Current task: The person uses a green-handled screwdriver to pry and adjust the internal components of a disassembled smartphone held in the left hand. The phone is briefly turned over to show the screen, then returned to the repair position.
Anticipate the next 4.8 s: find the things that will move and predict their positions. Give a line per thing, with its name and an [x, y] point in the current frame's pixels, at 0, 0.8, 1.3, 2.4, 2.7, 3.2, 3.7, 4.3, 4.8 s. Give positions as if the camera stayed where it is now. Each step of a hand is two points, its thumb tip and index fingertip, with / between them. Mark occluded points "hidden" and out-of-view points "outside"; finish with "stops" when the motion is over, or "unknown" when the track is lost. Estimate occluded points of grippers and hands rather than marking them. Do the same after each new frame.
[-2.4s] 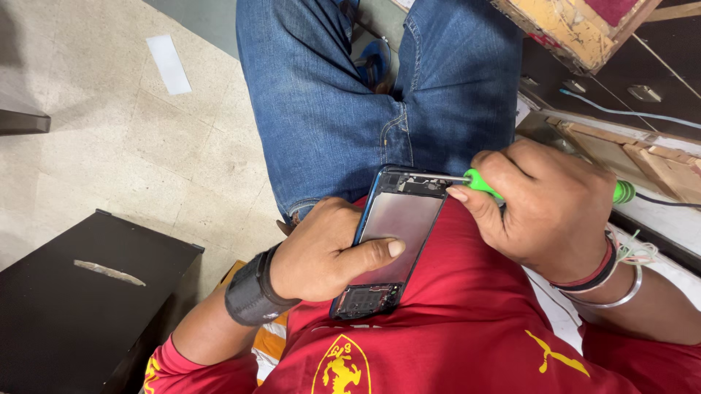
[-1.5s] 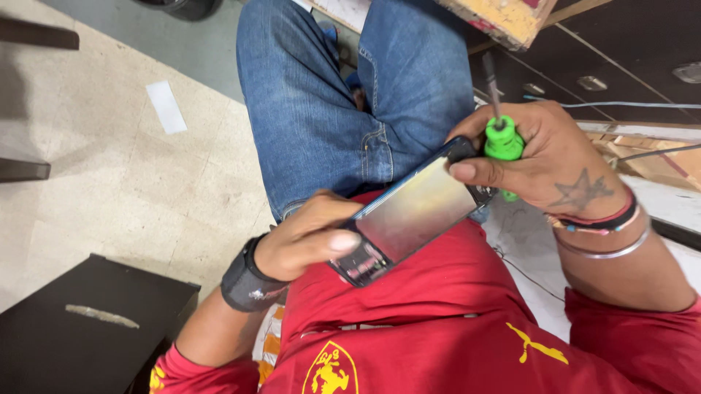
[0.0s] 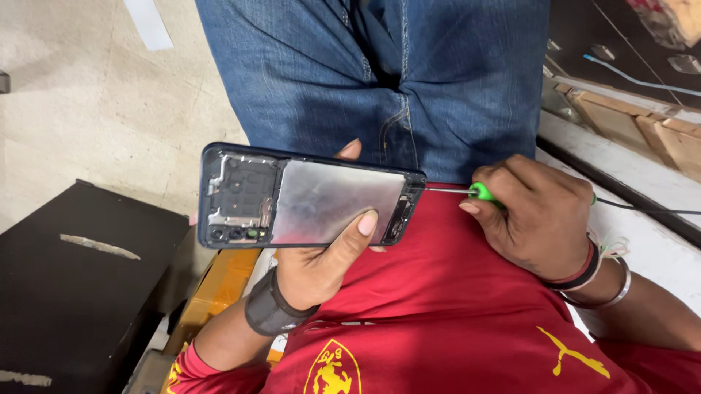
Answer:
disassembled smartphone: [314, 199] [304, 214] [304, 214] [303, 216] [304, 216] [306, 217] [309, 216] [318, 210] [318, 209]
green-handled screwdriver: [486, 194] [478, 187] [476, 186] [474, 189] [473, 189] [473, 188] [469, 189] stops
right hand: [455, 202]/[481, 182] [446, 193]/[473, 180] [445, 192]/[470, 178] [443, 200]/[470, 182] [444, 197]/[468, 181] [443, 197]/[467, 181] [442, 202]/[467, 184] [437, 200]/[465, 182] [438, 197]/[463, 179]

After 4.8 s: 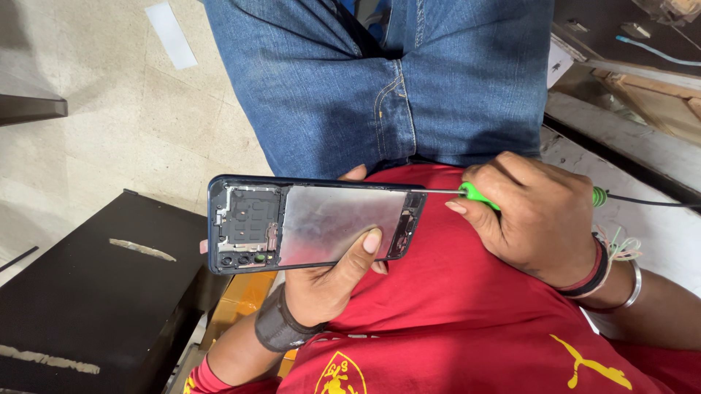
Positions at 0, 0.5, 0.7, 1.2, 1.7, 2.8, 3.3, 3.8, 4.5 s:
disassembled smartphone: [320, 223] [322, 224] [322, 224] [322, 223] [324, 222] [330, 223] [330, 220] stops
green-handled screwdriver: [476, 193] [476, 194] [476, 194] [475, 193] [493, 182] [474, 193] stops
left hand: [371, 238]/[356, 183] [372, 238]/[358, 186] [372, 237]/[360, 187] [372, 236]/[358, 182] [375, 238]/[360, 178] [379, 238]/[368, 184] [381, 237]/[375, 190] stops
right hand: [444, 205]/[472, 185] [445, 206]/[471, 187] [443, 205]/[469, 187] [443, 204]/[470, 186] [461, 186]/[489, 172] [440, 207]/[471, 182] [439, 204]/[469, 183] stops

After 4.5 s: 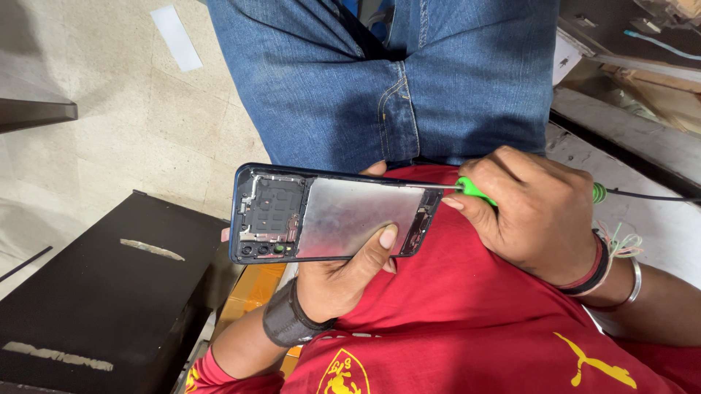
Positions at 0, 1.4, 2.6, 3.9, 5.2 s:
disassembled smartphone: [335, 218] [341, 217] [345, 215] [351, 226] [352, 216]
green-handled screwdriver: [474, 189] [473, 189] [470, 186] [468, 178] [460, 183]
left hand: [386, 234]/[381, 191] [391, 231]/[384, 184] [394, 231]/[386, 182] [408, 238]/[414, 209] [404, 232]/[402, 195]

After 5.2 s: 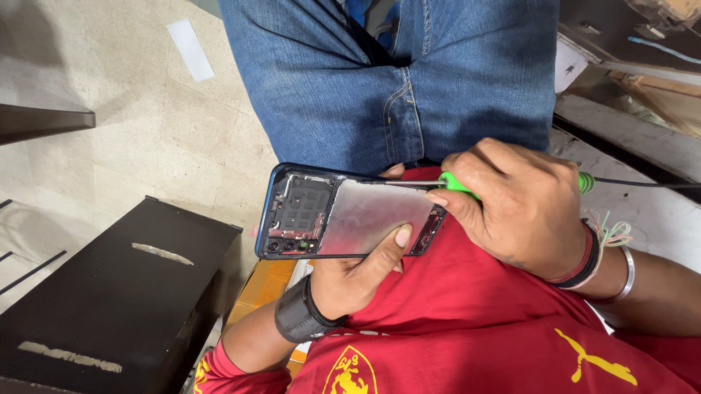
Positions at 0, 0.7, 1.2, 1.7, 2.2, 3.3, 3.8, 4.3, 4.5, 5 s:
green-handled screwdriver: [457, 184] [455, 183] [461, 186] [460, 182] [457, 181] [451, 177] [447, 174] stops
left hand: [402, 232]/[401, 196] [405, 231]/[405, 194] [403, 233]/[404, 194] [406, 234]/[408, 205] [407, 241]/[412, 210] [410, 241]/[413, 212] stops
right hand: [424, 200]/[453, 175] [421, 197]/[451, 173] [428, 197]/[456, 175] [427, 195]/[454, 178] [423, 192]/[451, 174] [417, 191]/[447, 171] [413, 189]/[445, 170] [410, 186]/[446, 167] stops

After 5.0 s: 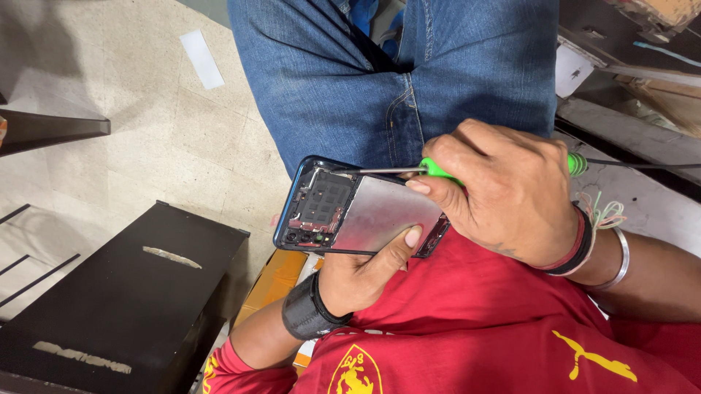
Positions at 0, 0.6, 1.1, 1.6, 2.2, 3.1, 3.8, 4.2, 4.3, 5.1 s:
disassembled smartphone: [363, 212] [362, 212] [362, 211] [363, 209] [365, 210] [366, 211] [368, 211] [375, 208] [380, 211] [336, 239]
green-handled screwdriver: [438, 170] [436, 168] [435, 167] [436, 166] [435, 166] [430, 165] [427, 161] [450, 180] [458, 182] [446, 180]
left hand: [412, 238]/[414, 213] [413, 237]/[416, 215] [414, 235]/[416, 214] [415, 234]/[417, 214] [416, 237]/[417, 215] [417, 238]/[415, 215] [418, 239]/[417, 215] [419, 243]/[419, 205] [424, 253]/[425, 203] [341, 226]/[364, 174]
right hand: [405, 186]/[436, 163] [401, 185]/[433, 158] [398, 185]/[431, 159] [400, 183]/[433, 159] [399, 183]/[432, 158] [393, 184]/[426, 157] [393, 179]/[425, 151] [410, 214]/[410, 163] [411, 216]/[409, 177] [412, 190]/[429, 162]

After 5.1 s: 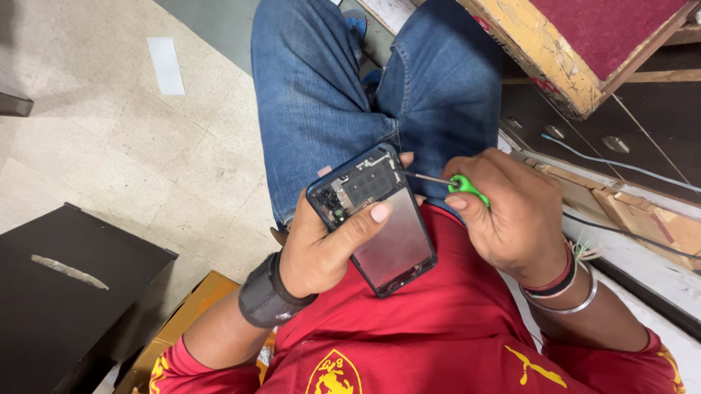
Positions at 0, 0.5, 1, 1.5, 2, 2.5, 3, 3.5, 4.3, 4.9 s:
left hand: [383, 209]/[404, 170] [388, 217]/[406, 180] [391, 214]/[405, 182] [389, 219]/[405, 177] [391, 214]/[405, 175] [386, 211]/[398, 189] [394, 212]/[411, 176] [392, 214]/[409, 175] [394, 216]/[410, 181] [398, 217]/[413, 179]
right hand: [440, 190]/[448, 173] [436, 180]/[456, 162] [437, 180]/[457, 161] [436, 184]/[458, 165] [439, 177]/[458, 161] [434, 182]/[455, 164] [435, 179]/[456, 160] stops

